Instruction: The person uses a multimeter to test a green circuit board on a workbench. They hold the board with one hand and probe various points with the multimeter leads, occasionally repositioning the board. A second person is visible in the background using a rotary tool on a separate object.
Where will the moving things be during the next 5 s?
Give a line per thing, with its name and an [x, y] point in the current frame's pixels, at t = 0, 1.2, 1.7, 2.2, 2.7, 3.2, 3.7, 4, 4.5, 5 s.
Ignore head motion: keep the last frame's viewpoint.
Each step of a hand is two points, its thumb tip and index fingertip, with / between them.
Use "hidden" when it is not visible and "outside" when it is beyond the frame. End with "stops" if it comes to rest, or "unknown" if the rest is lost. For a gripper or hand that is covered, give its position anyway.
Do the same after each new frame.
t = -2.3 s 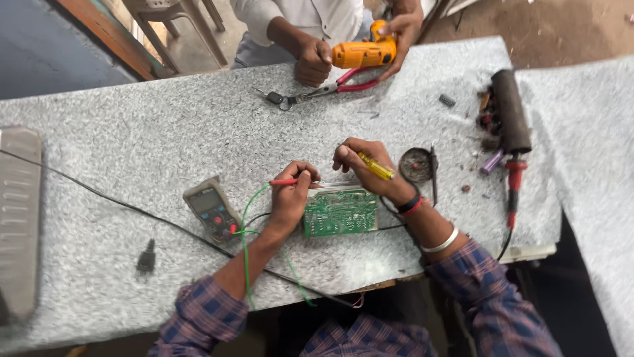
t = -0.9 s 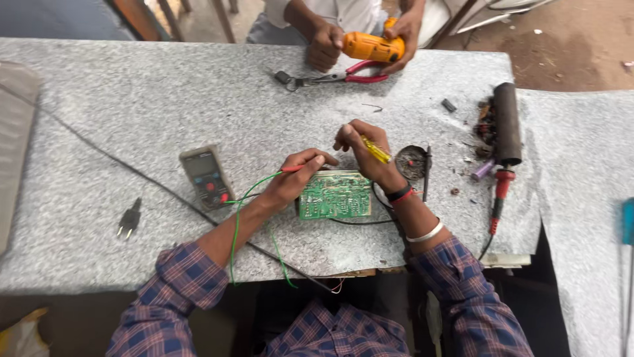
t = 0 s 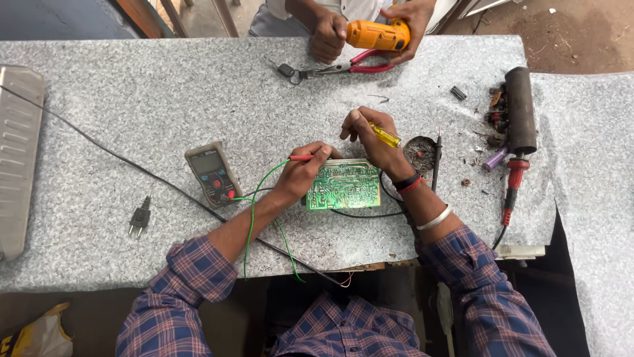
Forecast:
green circuit board with heat sink: [343, 185] [359, 194] [358, 189] [359, 187] [349, 190] [345, 194] [348, 192] [349, 194] [349, 194] [355, 193]
yellow-handled screwdriver: [380, 134] [395, 145] [393, 138] [403, 135] [390, 146] [383, 154] stops
red test probe with green wire: [305, 158] [315, 166] [313, 161] [312, 157] [304, 158] [300, 160] [302, 159] [303, 161] [304, 162] [309, 161]
left hand: [329, 149]/[338, 161] [334, 149]/[345, 166] [332, 144]/[344, 162] [331, 139]/[345, 159] [321, 141]/[336, 163] [317, 143]/[333, 164] [319, 142]/[334, 162] [320, 144]/[335, 164] [323, 146]/[336, 165] [328, 144]/[341, 163]
right hand: [354, 110]/[344, 128] [369, 121]/[361, 139] [368, 117]/[361, 135] [380, 111]/[371, 129] [362, 132]/[358, 144] [352, 148]/[350, 154] [353, 145]/[352, 152] [352, 145]/[352, 153] [349, 146]/[358, 164] [354, 148]/[359, 153]

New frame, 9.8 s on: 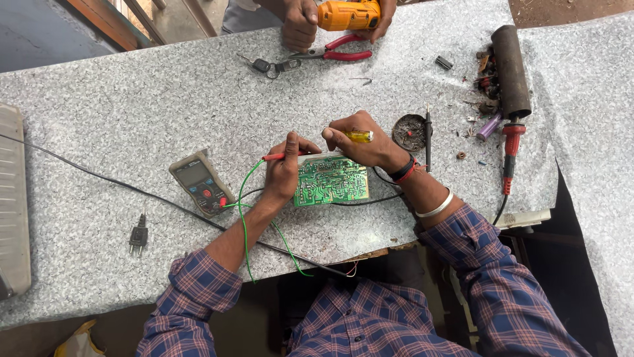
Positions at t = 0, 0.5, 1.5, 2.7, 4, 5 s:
yellow-handled screwdriver: [355, 136] [350, 144] [348, 141] [350, 130] [351, 135] [365, 112]
red test probe with green wire: [280, 157] [280, 157] [281, 157] [285, 156] [287, 166] [285, 172]
left hand: [290, 134]/[315, 153] [290, 134]/[316, 153] [290, 135]/[316, 153] [309, 145]/[316, 154] [326, 165]/[320, 156] [321, 169]/[315, 162]
right hand: [323, 130]/[334, 146] [320, 146]/[322, 144] [318, 142]/[320, 143] [321, 133]/[336, 151] [322, 127]/[336, 139] [348, 97]/[331, 141]

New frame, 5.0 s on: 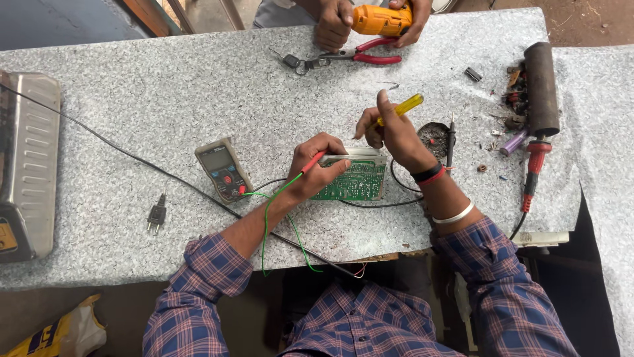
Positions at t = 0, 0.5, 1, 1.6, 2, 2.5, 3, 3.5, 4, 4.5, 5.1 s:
green circuit board with heat sink: [351, 177] [343, 158] [336, 148] [334, 131] [339, 135] [351, 137] [355, 128] [354, 132] [352, 135] [353, 146] [350, 149]
yellow-handled screwdriver: [398, 110] [405, 108] [387, 118] [388, 118] [392, 119] [403, 111] [411, 107] [409, 111] [409, 110] [405, 109] [400, 111]
red test probe with green wire: [312, 163] [299, 167] [290, 172] [292, 155] [296, 152] [290, 150] [268, 144] [271, 146] [273, 146] [271, 149] [262, 149]
left hand: [347, 163]/[342, 155] [333, 147]/[326, 148] [319, 142]/[312, 153] [289, 137]/[299, 107] [295, 132]/[305, 110] [287, 129]/[315, 126] [245, 123]/[295, 122] [254, 125]/[299, 125] [258, 124]/[303, 126] [270, 122]/[312, 131] [280, 121]/[319, 127]
right hand: [383, 94]/[360, 136] [392, 87]/[383, 107] [365, 101]/[365, 106] [358, 108]/[353, 114] [361, 107]/[354, 114] [373, 96]/[359, 110] [383, 89]/[368, 102] [381, 94]/[366, 107] [380, 95]/[364, 108] [372, 98]/[359, 112] [370, 101]/[359, 110]

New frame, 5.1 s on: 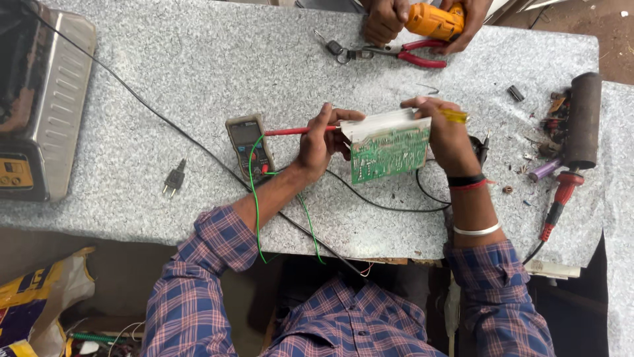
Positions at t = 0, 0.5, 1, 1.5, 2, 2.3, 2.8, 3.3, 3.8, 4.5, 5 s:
green circuit board with heat sink: [388, 146] [381, 153] [379, 157] [377, 180] [364, 172] [355, 158] [358, 160] [361, 177] [356, 183] [366, 179] [364, 177]
yellow-handled screwdriver: [448, 115] [428, 124] [421, 130] [418, 137] [416, 142] [438, 126] [433, 126] [438, 134] [440, 142] [425, 145] [429, 145]
red test probe with green wire: [300, 130] [302, 129] [285, 114] [331, 157] [320, 138] [310, 128] [312, 130] [318, 145] [316, 150] [325, 148] [322, 147]
left hand: [325, 104]/[361, 117] [322, 104]/[359, 119] [307, 86]/[337, 102] [370, 167]/[377, 157] [358, 155]/[362, 149] [350, 145]/[353, 141] [355, 147]/[356, 141] [359, 158]/[357, 149] [357, 164]/[355, 157] [362, 163]/[362, 158] [362, 161]/[361, 157]
right hand: [420, 99]/[403, 107] [398, 125]/[389, 115] [388, 133]/[391, 146] [382, 151]/[390, 155] [384, 136]/[377, 144] [432, 108]/[394, 129] [403, 130]/[391, 132] [406, 144]/[399, 149] [412, 152]/[405, 159] [395, 152]/[387, 158] [397, 148]/[391, 151]

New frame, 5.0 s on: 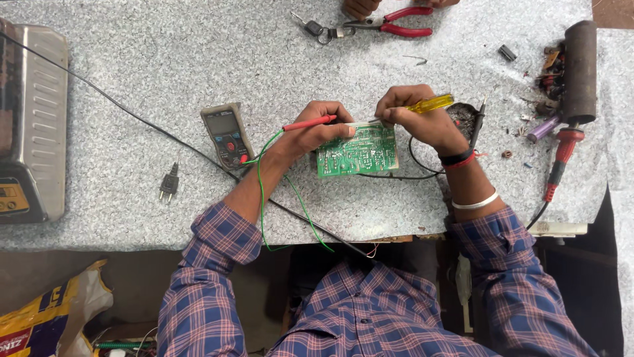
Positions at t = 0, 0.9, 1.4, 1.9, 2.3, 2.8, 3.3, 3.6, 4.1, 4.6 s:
green circuit board with heat sink: [358, 150] [350, 135] [351, 138] [352, 146] [356, 156] [356, 158] [356, 158] [360, 163] [360, 163] [366, 167]
yellow-handled screwdriver: [421, 107] [429, 101] [422, 107] [422, 108] [419, 110] [419, 112] [420, 112] [414, 113] [397, 136] [394, 145]
red test probe with green wire: [310, 123] [299, 119] [301, 120] [305, 125] [312, 136] [312, 137] [313, 137] [312, 133] [327, 152] [312, 185]
left hand: [353, 133]/[352, 129] [341, 118]/[349, 108] [342, 121]/[352, 110] [346, 131]/[358, 115] [353, 146]/[365, 127] [354, 151]/[366, 128] [352, 150]/[366, 128] [357, 131]/[365, 122] [366, 142]/[357, 72] [331, 177]/[323, 165]
right hand: [388, 114]/[382, 119] [398, 116]/[390, 118] [397, 120]/[384, 124] [394, 126]/[383, 129] [389, 127]/[374, 127] [388, 128]/[371, 128] [388, 129]/[371, 129] [380, 120]/[373, 117] [363, 142]/[361, 131] [363, 159]/[359, 133]

